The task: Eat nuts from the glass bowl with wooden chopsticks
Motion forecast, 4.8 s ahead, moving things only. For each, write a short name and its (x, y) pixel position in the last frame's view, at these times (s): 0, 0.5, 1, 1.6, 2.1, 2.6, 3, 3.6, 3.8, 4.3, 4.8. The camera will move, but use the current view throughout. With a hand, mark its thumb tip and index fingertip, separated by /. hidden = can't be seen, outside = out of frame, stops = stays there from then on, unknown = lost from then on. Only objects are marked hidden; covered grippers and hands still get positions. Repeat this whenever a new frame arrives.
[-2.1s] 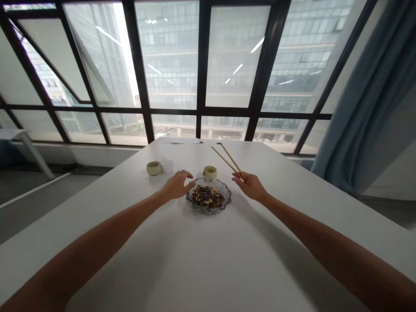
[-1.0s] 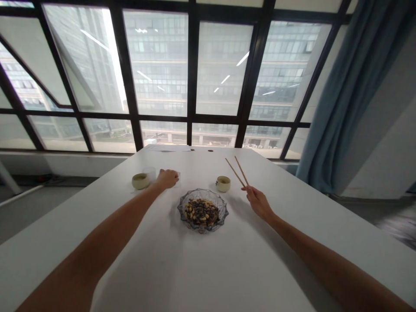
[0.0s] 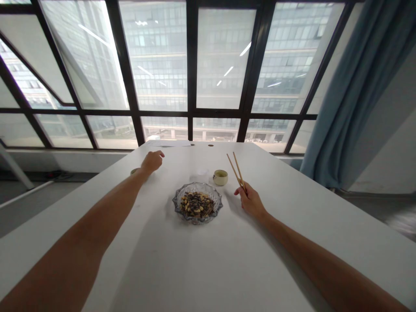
pair of wooden chopsticks: (237, 172) (239, 173) (244, 183) (241, 187) (251, 194) (254, 190) (261, 193) (237, 180) (220, 180) (220, 178) (224, 175)
pale green ceramic cup: (135, 172) (135, 172) (135, 172) (135, 172) (156, 174) (173, 176) stops
small clear plastic cup: (148, 168) (150, 168) (167, 171) (188, 175) stops
right hand: (238, 188)/(235, 185) (239, 189)/(239, 178) (244, 191)/(236, 184) (242, 198)/(234, 185) (241, 185)/(246, 195) (251, 180)/(242, 184) (262, 180)/(253, 190) (226, 174)/(231, 183) (207, 175)/(217, 183) (208, 172)/(213, 182) (210, 172)/(218, 182)

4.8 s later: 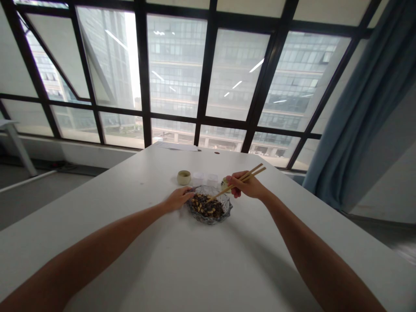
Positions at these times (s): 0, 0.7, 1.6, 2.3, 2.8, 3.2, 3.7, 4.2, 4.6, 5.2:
pair of wooden chopsticks: (237, 182) (248, 198) (250, 206) (237, 203) (232, 202) (232, 201) (233, 201) (242, 196) (242, 199) (246, 207)
left hand: (193, 193)/(195, 194) (192, 194)/(195, 194) (192, 193)/(195, 194) (192, 193)/(194, 195) (192, 193)/(194, 194) (192, 192)/(193, 194) (192, 193)/(194, 194) (185, 179)/(179, 169) (188, 182)/(180, 170) (184, 189)/(181, 175)
right hand: (225, 178)/(230, 188) (245, 186)/(238, 195) (246, 195)/(242, 205) (233, 196)/(232, 204) (227, 196)/(229, 205) (227, 196)/(228, 203) (226, 196)/(227, 203) (241, 186)/(237, 194) (243, 189)/(237, 197) (239, 197)/(236, 206)

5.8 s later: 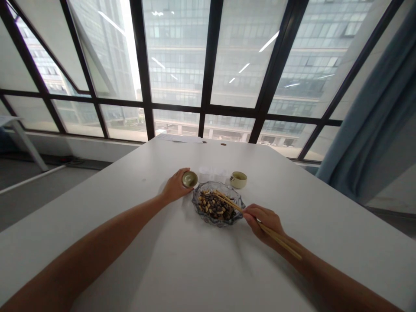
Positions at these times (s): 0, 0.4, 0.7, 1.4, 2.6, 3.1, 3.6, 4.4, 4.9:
pair of wooden chopsticks: (256, 222) (260, 202) (261, 200) (235, 171) (232, 178) (237, 175) stops
left hand: (193, 187)/(190, 170) (193, 188)/(191, 171) (193, 188)/(192, 170) (195, 187)/(191, 171) (194, 182)/(186, 168) (193, 181)/(181, 166) (192, 180)/(181, 165) (192, 183)/(184, 168) (192, 185)/(187, 168)
right hand: (242, 214)/(240, 218) (259, 189)/(252, 199) (255, 188)/(249, 196) (228, 161)/(225, 173) (218, 178)/(228, 184) (223, 171)/(232, 181) (224, 178)/(233, 185) (225, 175)/(235, 182) (225, 175)/(234, 183)

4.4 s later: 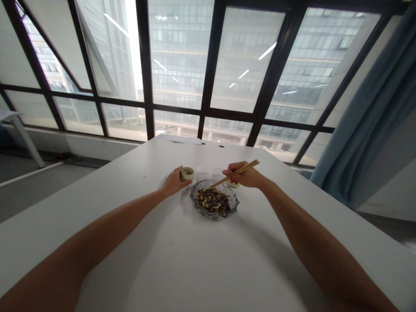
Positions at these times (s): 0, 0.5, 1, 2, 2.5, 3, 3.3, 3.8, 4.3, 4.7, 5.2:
left hand: (191, 181)/(184, 166) (190, 183)/(186, 167) (187, 182)/(190, 168) (191, 182)/(186, 167) (191, 182)/(186, 167) (190, 179)/(183, 166) (190, 177)/(184, 166) (200, 184)/(188, 190) (200, 185)/(187, 192) (199, 184)/(188, 192) (190, 176)/(184, 165)
right hand: (222, 172)/(231, 180) (222, 172)/(231, 180) (222, 170)/(231, 178) (229, 163)/(228, 171) (229, 160)/(226, 169) (226, 165)/(230, 179) (225, 164)/(230, 176) (222, 169)/(230, 183) (229, 164)/(235, 176) (225, 171)/(232, 181) (230, 162)/(234, 175)

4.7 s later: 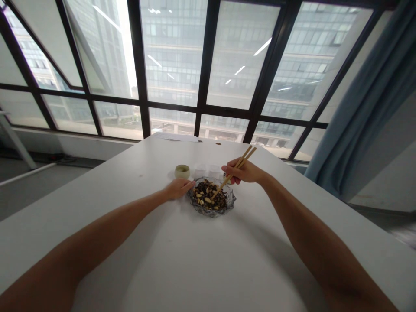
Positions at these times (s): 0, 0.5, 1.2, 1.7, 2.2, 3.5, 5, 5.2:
pair of wooden chopsticks: (233, 173) (236, 169) (242, 159) (251, 156) (258, 156) (254, 155) (244, 169) (244, 168)
left hand: (196, 182)/(185, 191) (187, 175)/(180, 163) (184, 179)/(181, 164) (195, 172)/(188, 160) (214, 176)/(215, 163) (219, 175)/(221, 160) (218, 176)/(218, 164) (217, 177)/(218, 164)
right hand: (220, 169)/(228, 179) (226, 159)/(230, 172) (235, 148)/(233, 161) (243, 146)/(242, 159) (249, 145)/(248, 160) (248, 145)/(244, 156) (231, 163)/(238, 175) (233, 160)/(238, 173)

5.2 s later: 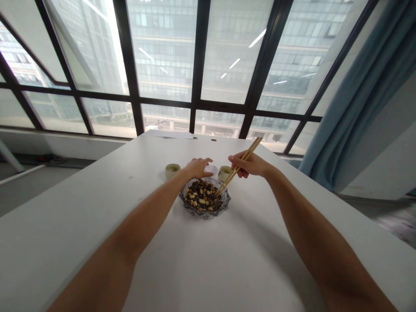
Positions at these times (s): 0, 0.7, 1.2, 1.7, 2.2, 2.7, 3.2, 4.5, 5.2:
pair of wooden chopsticks: (239, 166) (239, 165) (239, 166) (239, 166) (240, 166) (241, 166) (240, 166) (224, 199) (226, 182)
glass bowl of nuts: (205, 197) (205, 197) (205, 197) (205, 197) (205, 197) (205, 197) (205, 197) (200, 194) (203, 177)
small clear plastic cup: (211, 171) (211, 171) (211, 171) (211, 171) (211, 171) (211, 171) (211, 171) (179, 160) (184, 183)
left hand: (212, 175)/(212, 162) (212, 175)/(212, 164) (212, 175)/(212, 164) (213, 175)/(211, 165) (213, 175)/(211, 165) (213, 175)/(211, 165) (213, 175)/(211, 165) (181, 161)/(176, 148) (185, 179)/(182, 167)
right hand: (226, 158)/(232, 171) (227, 157)/(233, 170) (227, 157)/(233, 170) (227, 157)/(233, 170) (227, 156)/(233, 170) (226, 158)/(235, 171) (225, 160)/(234, 172) (212, 210)/(216, 210) (210, 189)/(214, 183)

